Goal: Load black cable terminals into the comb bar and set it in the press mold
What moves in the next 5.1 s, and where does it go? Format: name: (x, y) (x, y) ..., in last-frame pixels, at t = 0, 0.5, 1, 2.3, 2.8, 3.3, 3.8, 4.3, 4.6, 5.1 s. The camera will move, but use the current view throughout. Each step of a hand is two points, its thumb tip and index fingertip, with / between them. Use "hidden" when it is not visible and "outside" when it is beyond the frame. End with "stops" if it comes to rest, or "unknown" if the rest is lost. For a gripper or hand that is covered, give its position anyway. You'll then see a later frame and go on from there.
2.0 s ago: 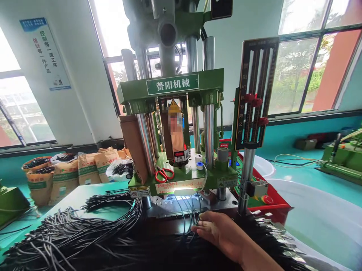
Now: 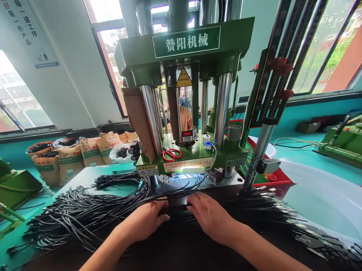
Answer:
dark metal comb bar: (215, 176) (215, 176) (215, 176) (215, 176) (215, 176) (215, 176) (215, 175) (254, 215) (236, 224) (232, 221)
bunch of black cables with metal terminals: hidden (178, 212) (178, 211) (195, 202) outside outside (223, 262) (220, 252) (221, 242) (227, 243)
left hand: (168, 216)/(169, 213) (167, 216)/(168, 217) (167, 213)/(168, 214) (167, 206)/(164, 210) unknown
right hand: (191, 207)/(188, 209) (189, 215)/(191, 216) (190, 217)/(191, 214) (231, 206)/(229, 204) (293, 237)/(286, 231) outside/(222, 269) (205, 192)/(205, 194) (261, 220)/(250, 210) (247, 224)/(233, 215) (241, 223)/(230, 215)

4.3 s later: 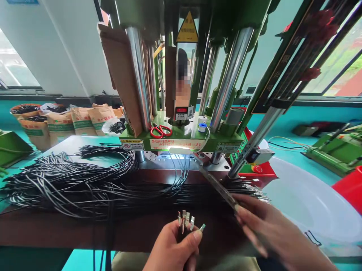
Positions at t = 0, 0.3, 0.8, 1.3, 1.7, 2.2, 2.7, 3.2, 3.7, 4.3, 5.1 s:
dark metal comb bar: (229, 199) (211, 204) (207, 201) (204, 201) (209, 206) (206, 205) (212, 207) (209, 207) (205, 209) (209, 210) (204, 212)
bunch of black cables with metal terminals: (187, 227) (190, 219) (196, 221) (196, 218) (191, 215) (195, 218) (184, 214) (190, 214) (189, 215) (185, 215) (189, 218)
left hand: (203, 228)/(195, 236) (210, 218)/(201, 235) (214, 222)/(208, 238) (214, 223)/(209, 234) (206, 216)/(202, 223) (212, 221)/(206, 235) (200, 216)/(197, 215) (204, 211)/(199, 224) (203, 213)/(198, 223) (195, 208)/(192, 216) (199, 209)/(195, 219)
right hand: (234, 204)/(226, 194) (220, 206)/(209, 196) (214, 205)/(206, 196) (212, 207)/(205, 198) (218, 206)/(210, 199) (214, 208)/(206, 200) (219, 210)/(210, 200) (217, 211)/(207, 203) (212, 215)/(204, 205) (218, 214)/(207, 207) (213, 220)/(203, 211)

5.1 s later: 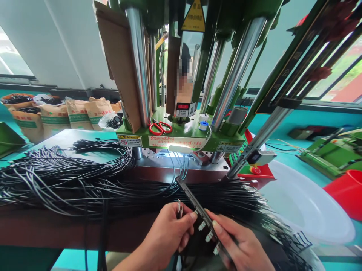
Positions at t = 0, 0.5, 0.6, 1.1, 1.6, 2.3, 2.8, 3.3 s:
dark metal comb bar: (203, 214) (209, 214) (210, 214) (207, 216) (207, 219) (205, 221) (202, 222) (195, 223)
bunch of black cables with metal terminals: (187, 220) (188, 220) (188, 220) (193, 226) (194, 232) (195, 233) (193, 233) (191, 239)
left hand: (198, 211)/(193, 221) (191, 214)/(188, 210) (192, 210)/(188, 213) (197, 206)/(191, 221) (196, 206)/(193, 219) (184, 208)/(182, 220) (182, 208)/(181, 220) (158, 197)/(153, 215)
right hand: (213, 223)/(202, 212) (222, 221)/(209, 214) (221, 221)/(209, 214) (218, 224)/(207, 215) (218, 226)/(206, 215) (215, 227)/(204, 221) (214, 230)/(203, 219) (209, 244)/(202, 233)

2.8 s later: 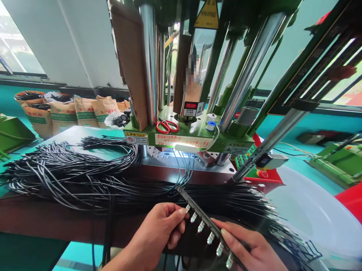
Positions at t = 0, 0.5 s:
dark metal comb bar: (208, 223) (200, 223)
left hand: (189, 207)/(186, 219) (165, 195)/(159, 213)
right hand: (221, 231)/(208, 220) (215, 245)/(207, 234)

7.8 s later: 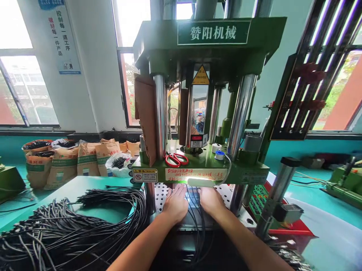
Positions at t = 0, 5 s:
bunch of black cables with metal terminals: (198, 222) (192, 229)

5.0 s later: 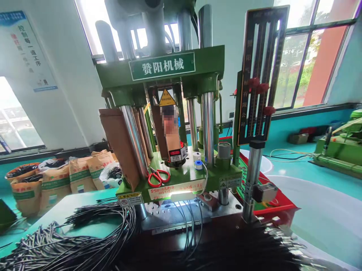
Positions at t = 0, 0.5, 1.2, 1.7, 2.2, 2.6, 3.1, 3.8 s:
bunch of black cables with metal terminals: (189, 228) (190, 229) (170, 233) (168, 241) stops

